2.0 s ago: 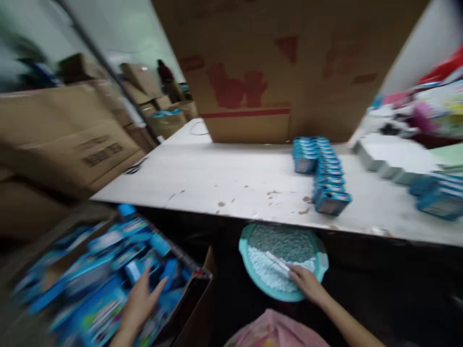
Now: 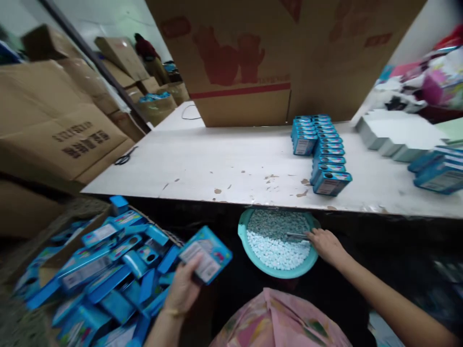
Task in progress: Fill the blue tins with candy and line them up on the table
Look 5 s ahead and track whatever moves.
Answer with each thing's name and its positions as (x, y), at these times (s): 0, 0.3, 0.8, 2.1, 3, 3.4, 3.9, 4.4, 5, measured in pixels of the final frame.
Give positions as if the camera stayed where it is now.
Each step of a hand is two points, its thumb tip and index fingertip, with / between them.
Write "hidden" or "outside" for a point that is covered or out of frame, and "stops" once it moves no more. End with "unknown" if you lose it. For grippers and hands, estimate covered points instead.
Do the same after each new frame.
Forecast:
metal scoop: (297, 236) (281, 237) (278, 228) (272, 236) (278, 226) (277, 237) (279, 230) (273, 226) (275, 237)
blue candy tin: (205, 255) (250, 234) (244, 229) (252, 224) (265, 227) (250, 223) (251, 224) (265, 228) (251, 224)
left hand: (199, 252)/(199, 243) (249, 233)/(250, 229) (249, 235)/(244, 228) (256, 231)/(251, 225) (266, 233)/(264, 222) (255, 230)/(249, 222) (254, 230)/(249, 221) (265, 234)/(264, 223) (254, 231)/(248, 221)
right hand: (310, 240)/(304, 236) (283, 240)/(280, 237) (291, 235)/(284, 227) (282, 242)/(279, 236) (295, 228)/(293, 229) (282, 242)/(278, 239) (294, 236)/(287, 228) (288, 228)/(285, 229) (280, 242)/(276, 239)

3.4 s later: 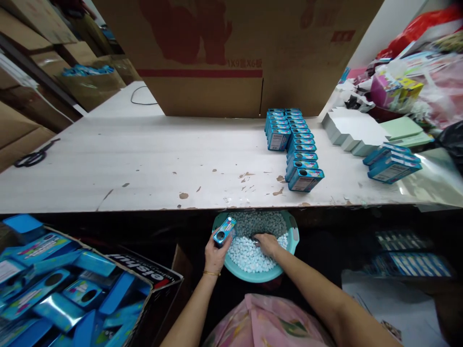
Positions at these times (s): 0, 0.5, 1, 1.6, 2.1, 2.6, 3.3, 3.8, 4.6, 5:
metal scoop: (254, 238) (257, 234) (249, 234) (252, 239) (254, 234) (249, 235) (264, 230) (251, 245) (244, 176) (268, 135)
blue candy tin: (224, 231) (225, 232) (240, 233) (225, 233) (226, 232) (240, 235) (241, 239) (246, 236) (257, 190) (274, 149)
left hand: (230, 238)/(223, 229) (230, 238)/(223, 228) (241, 240)/(240, 228) (229, 239)/(223, 229) (230, 239)/(224, 229) (240, 243)/(240, 230) (246, 246)/(243, 232) (244, 247)/(244, 233) (216, 235)/(204, 219) (96, 298)/(73, 291)
right hand: (260, 243)/(255, 240) (271, 239)/(264, 231) (265, 234)/(263, 235) (258, 244)/(254, 241) (269, 239)/(262, 233) (265, 236)/(263, 238) (280, 233)/(273, 228) (270, 240)/(262, 237) (263, 186)/(259, 179) (275, 143)/(278, 148)

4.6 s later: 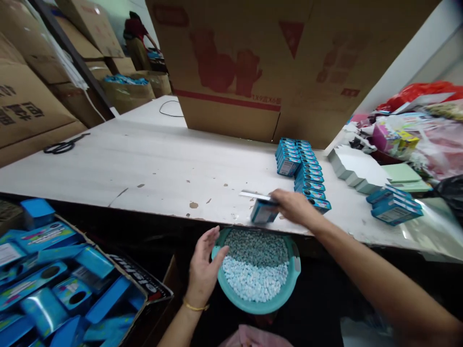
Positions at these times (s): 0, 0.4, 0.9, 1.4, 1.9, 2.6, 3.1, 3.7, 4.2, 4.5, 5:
metal scoop: (256, 196) (281, 161) (257, 246) (262, 268) (272, 268) (255, 254) (263, 258) (263, 259) (252, 259) (256, 258) (260, 254)
blue candy tin: (264, 211) (283, 174) stops
blue candy tin: hidden (83, 270) (88, 260) (90, 289) (207, 334) (220, 276) (245, 259) (229, 256) (220, 254) (233, 258) (237, 259)
left hand: (224, 250)/(214, 233) (95, 302)/(74, 290) (103, 257)/(90, 249) (83, 297)/(36, 278) (200, 315)/(207, 309) (216, 287)/(213, 270) (246, 266)/(247, 252) (224, 266)/(221, 252) (216, 264)/(210, 251) (233, 265)/(230, 252) (233, 266)/(233, 253)
right hand: (273, 208)/(269, 200) (286, 169)/(288, 174) (269, 259)/(263, 248) (273, 271)/(268, 269) (283, 269)/(278, 267) (269, 264)/(263, 254) (276, 261)/(271, 256) (275, 263)/(270, 263) (266, 267)/(259, 259) (275, 265)/(267, 257) (280, 258)/(275, 256)

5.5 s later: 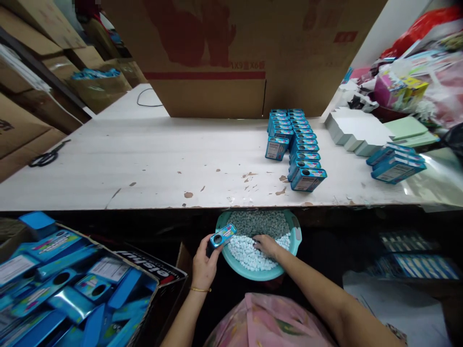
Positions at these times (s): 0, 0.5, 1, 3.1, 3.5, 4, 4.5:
metal scoop: (255, 240) (256, 230) (250, 235) (240, 206) (262, 151) (221, 227) (243, 238)
blue candy tin: (222, 237) (234, 233) (243, 237) (247, 216) (268, 162) (270, 157) (270, 157)
blue candy tin: hidden hidden hidden (93, 309) (124, 282) (151, 275) (232, 266)
left hand: (219, 244)/(214, 235) (232, 241)/(228, 230) (241, 243)/(241, 232) (191, 251)/(181, 235) (138, 285)/(137, 268) (137, 279)/(149, 259) (231, 263)/(230, 250)
right hand: (254, 246)/(251, 242) (272, 237)/(264, 229) (265, 237)/(263, 238) (257, 210)/(251, 200) (271, 155)/(273, 154) (231, 247)/(228, 241) (259, 245)/(255, 248)

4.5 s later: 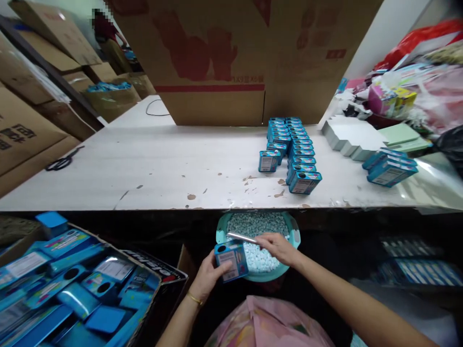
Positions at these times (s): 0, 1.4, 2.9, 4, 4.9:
metal scoop: (242, 237) (255, 233) (255, 233) (257, 237) (251, 236)
blue candy tin: (231, 261) (245, 237) (241, 240) (222, 238) (244, 239)
left hand: (231, 260)/(230, 249) (243, 245)/(243, 234) (242, 245)/(237, 235) (225, 245)/(217, 237) (242, 245)/(241, 235)
right hand: (257, 243)/(254, 247) (267, 235)/(267, 236) (269, 234)/(266, 232) (254, 242)/(251, 237) (266, 236)/(265, 238)

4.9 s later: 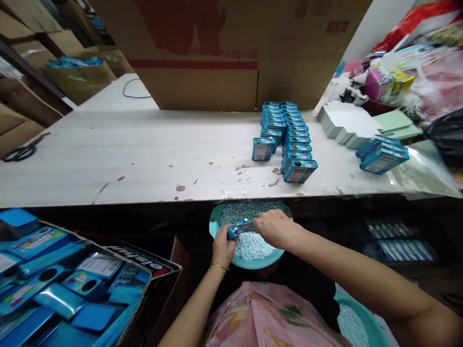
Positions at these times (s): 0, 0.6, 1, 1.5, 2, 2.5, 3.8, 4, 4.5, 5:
metal scoop: (245, 227) (246, 230) (252, 224) (244, 228) (244, 228) (255, 229) (230, 224) (240, 210) (232, 214) (261, 142)
blue candy tin: (237, 230) (214, 230) (222, 227) (235, 231) (237, 228) (224, 233) (232, 233) (228, 228) (232, 229) (260, 155)
left hand: (236, 236)/(234, 226) (217, 236)/(209, 229) (223, 233)/(217, 225) (233, 238)/(233, 226) (235, 235)/(233, 225) (223, 240)/(219, 229) (234, 235)/(232, 223) (221, 237)/(230, 221) (233, 236)/(226, 221) (123, 264)/(118, 254)
right hand: (260, 227)/(259, 229) (246, 236)/(243, 233) (265, 228)/(258, 224) (257, 230)/(256, 229) (257, 228)/(256, 228) (260, 231)/(255, 228) (247, 230)/(238, 214) (255, 216)/(252, 218) (245, 232)/(238, 215) (266, 155)/(265, 150)

